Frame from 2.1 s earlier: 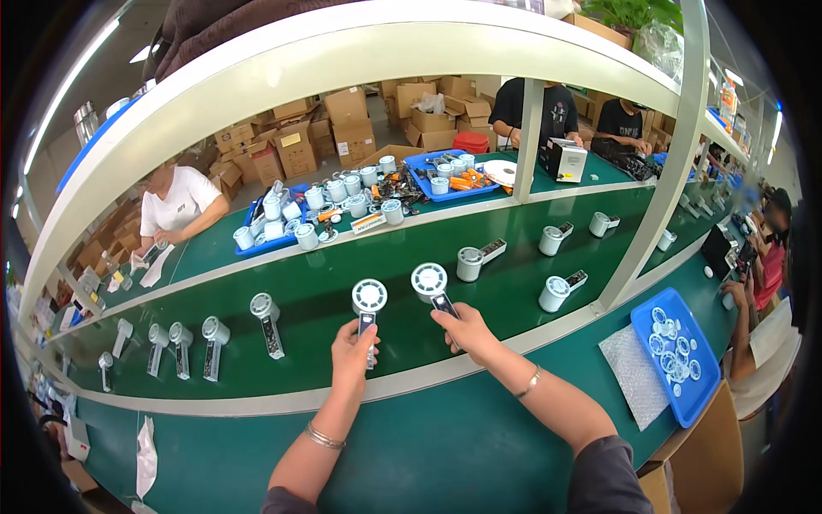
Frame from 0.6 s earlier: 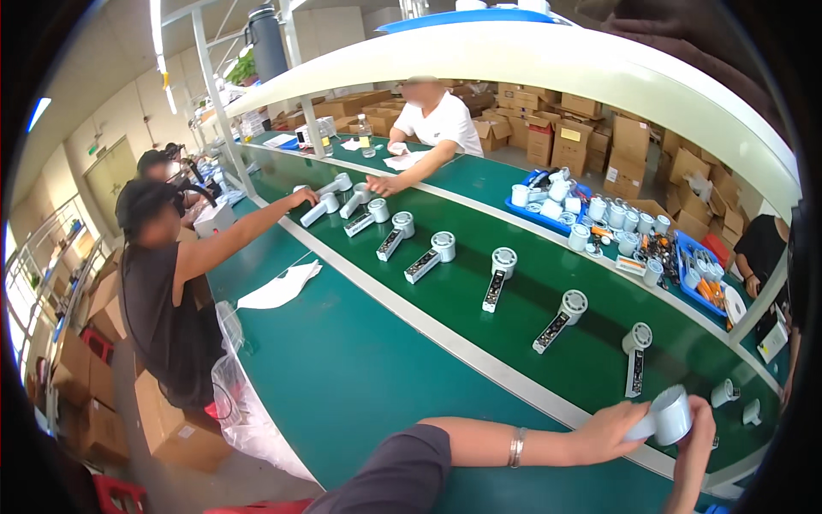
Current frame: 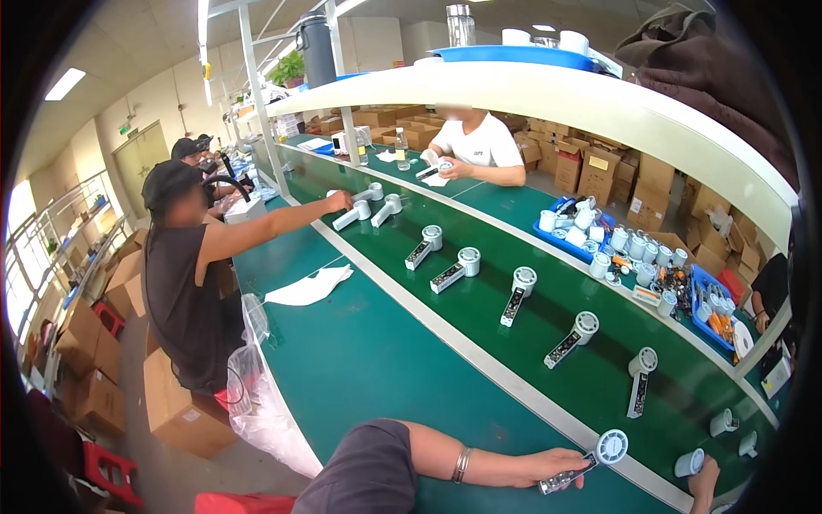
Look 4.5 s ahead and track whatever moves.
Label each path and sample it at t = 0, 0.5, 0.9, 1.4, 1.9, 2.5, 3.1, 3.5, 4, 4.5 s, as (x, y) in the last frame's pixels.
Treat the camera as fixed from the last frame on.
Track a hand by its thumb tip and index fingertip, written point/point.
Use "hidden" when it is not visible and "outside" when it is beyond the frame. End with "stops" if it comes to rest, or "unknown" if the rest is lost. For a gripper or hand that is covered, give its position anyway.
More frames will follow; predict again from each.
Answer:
pale blue handheld fan: (692, 464) (653, 494) (613, 484) stops
right hand: (696, 472)/(703, 459) (647, 502)/(642, 499) (613, 497)/(609, 487) (613, 502)/(614, 490) stops

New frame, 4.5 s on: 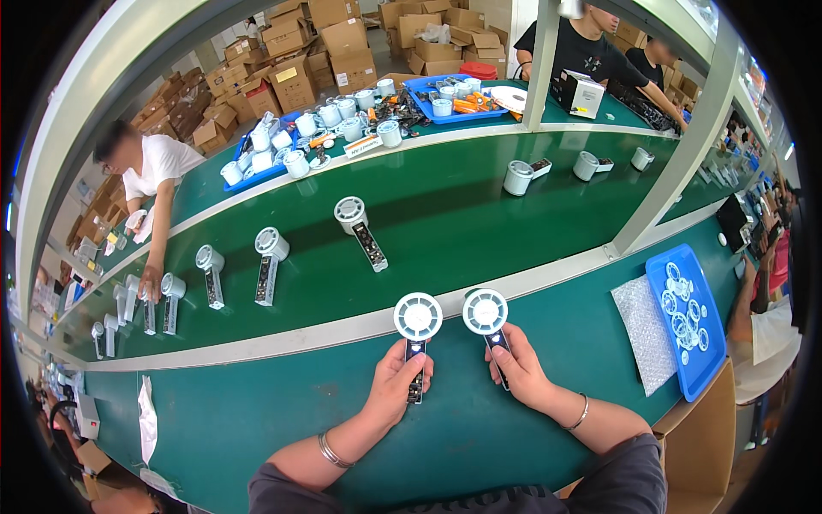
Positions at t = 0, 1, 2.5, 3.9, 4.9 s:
pale blue handheld fan: (417, 337) (418, 338) hidden (405, 377) (357, 359)
pale blue handheld fan: (489, 329) hidden (490, 328) (538, 361) outside

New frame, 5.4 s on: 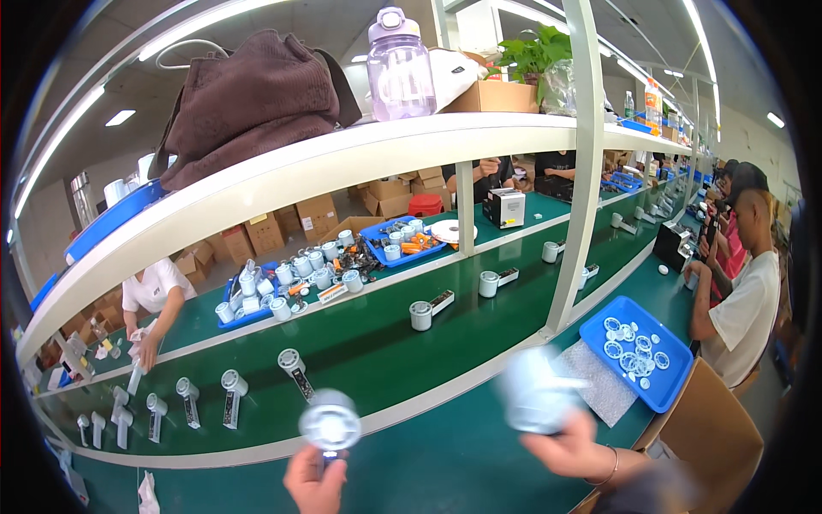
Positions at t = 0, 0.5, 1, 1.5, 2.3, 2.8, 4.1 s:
pale blue handheld fan: (330, 433) (289, 460) (296, 497) (308, 511) (321, 449) (306, 471) (314, 371)
pale blue handheld fan: (542, 392) (616, 391) (615, 453) (609, 466) (511, 369) (552, 403) (363, 360)
left hand: (341, 467)/(331, 453) (333, 484)/(307, 456) (365, 486)/(355, 479) outside/(326, 484) (342, 477)/(302, 440) (347, 485)/(325, 448) (393, 362)/(375, 341)
right hand: (538, 448)/(540, 421) (588, 461)/(613, 390) (553, 453)/(564, 416) (533, 459)/(552, 419) (510, 415)/(504, 374) (523, 436)/(505, 407) (407, 330)/(402, 310)

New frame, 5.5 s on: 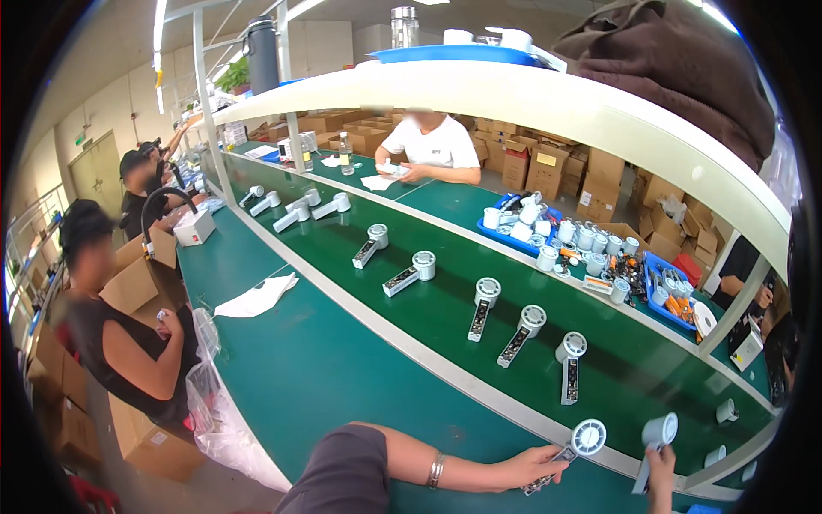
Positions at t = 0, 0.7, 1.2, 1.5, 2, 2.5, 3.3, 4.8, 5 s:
pale blue handheld fan: (656, 443) (602, 470) (604, 471) stops
right hand: (652, 451)/(657, 441) (597, 482)/(594, 473) (599, 483)/(597, 475) (594, 489)/(597, 476) stops

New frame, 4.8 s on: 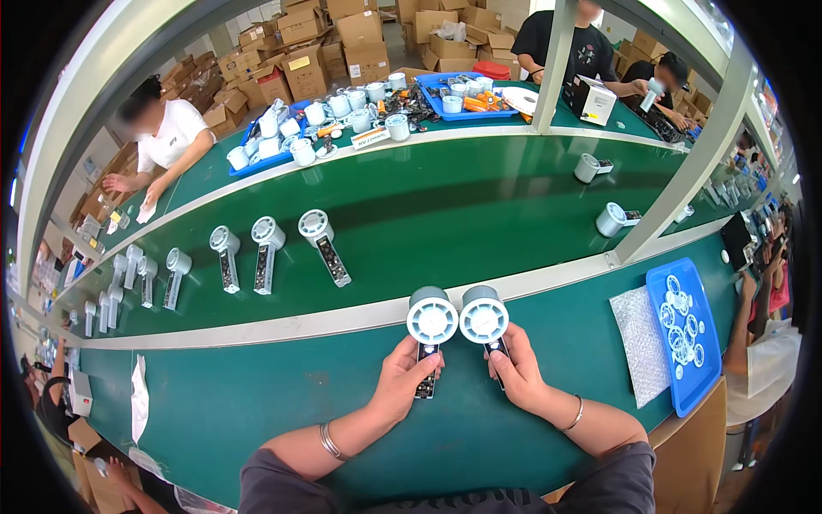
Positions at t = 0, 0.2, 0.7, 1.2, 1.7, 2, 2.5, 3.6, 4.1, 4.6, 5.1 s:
pale blue handheld fan: (430, 337) (430, 336) (428, 336) (428, 336) (434, 334) (438, 318) (420, 351) hidden (410, 360) (273, 444) (317, 463)
pale blue handheld fan: (487, 332) (488, 331) (486, 331) (485, 331) (491, 329) (506, 313) (532, 344) outside (582, 344) (713, 361) (679, 477)
right hand: (495, 354)/(494, 325) (496, 352)/(493, 325) (495, 352)/(494, 325) (493, 352)/(494, 326) (501, 348)/(499, 322) (500, 345)/(512, 316) (537, 382)/(541, 349) (679, 488)/(686, 447) (570, 408)/(575, 382) (647, 410)/(683, 351) (646, 400)/(665, 375)

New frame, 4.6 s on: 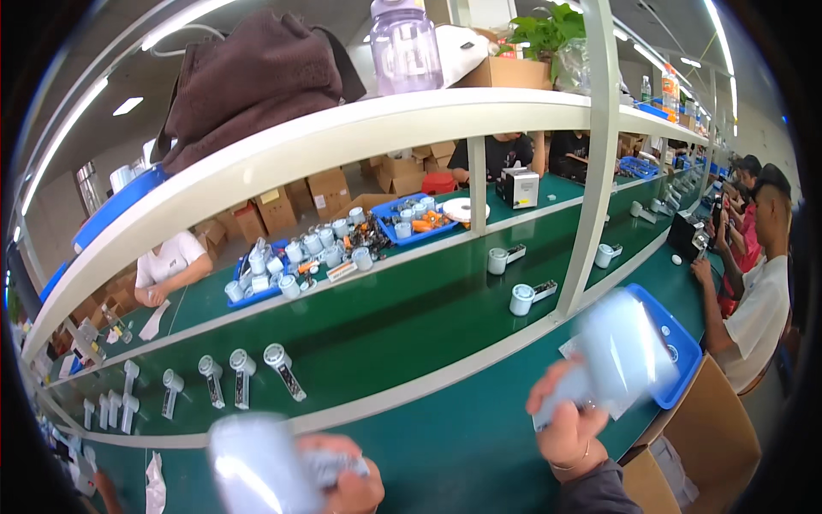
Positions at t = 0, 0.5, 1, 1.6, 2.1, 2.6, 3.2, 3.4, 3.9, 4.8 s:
pale blue handheld fan: (276, 469) (308, 486) (296, 504) (298, 510) (400, 449) (277, 503) (373, 349) (382, 344) (382, 345) (326, 336)
pale blue handheld fan: (610, 360) (632, 458) (626, 469) (637, 394) (501, 428) (675, 480) (472, 320) (456, 328) (446, 333) (395, 317)
left hand: (320, 479)/(273, 472) (358, 446)/(339, 438) (324, 485)/(285, 467) (330, 506)/outside (395, 473)/(388, 449) (310, 484)/(266, 482) (378, 378)/(364, 356) (386, 369)/(378, 351) (384, 367)/(378, 350) (329, 352)/(319, 344)
right hand: (555, 417)/(577, 365) (555, 411)/(564, 387) (580, 458)/(609, 400) (580, 430)/(585, 360) (508, 451)/(512, 433) (625, 480)/(662, 413) (484, 348)/(470, 336) (470, 352)/(459, 345) (464, 356)/(452, 350) (403, 327)/(407, 325)

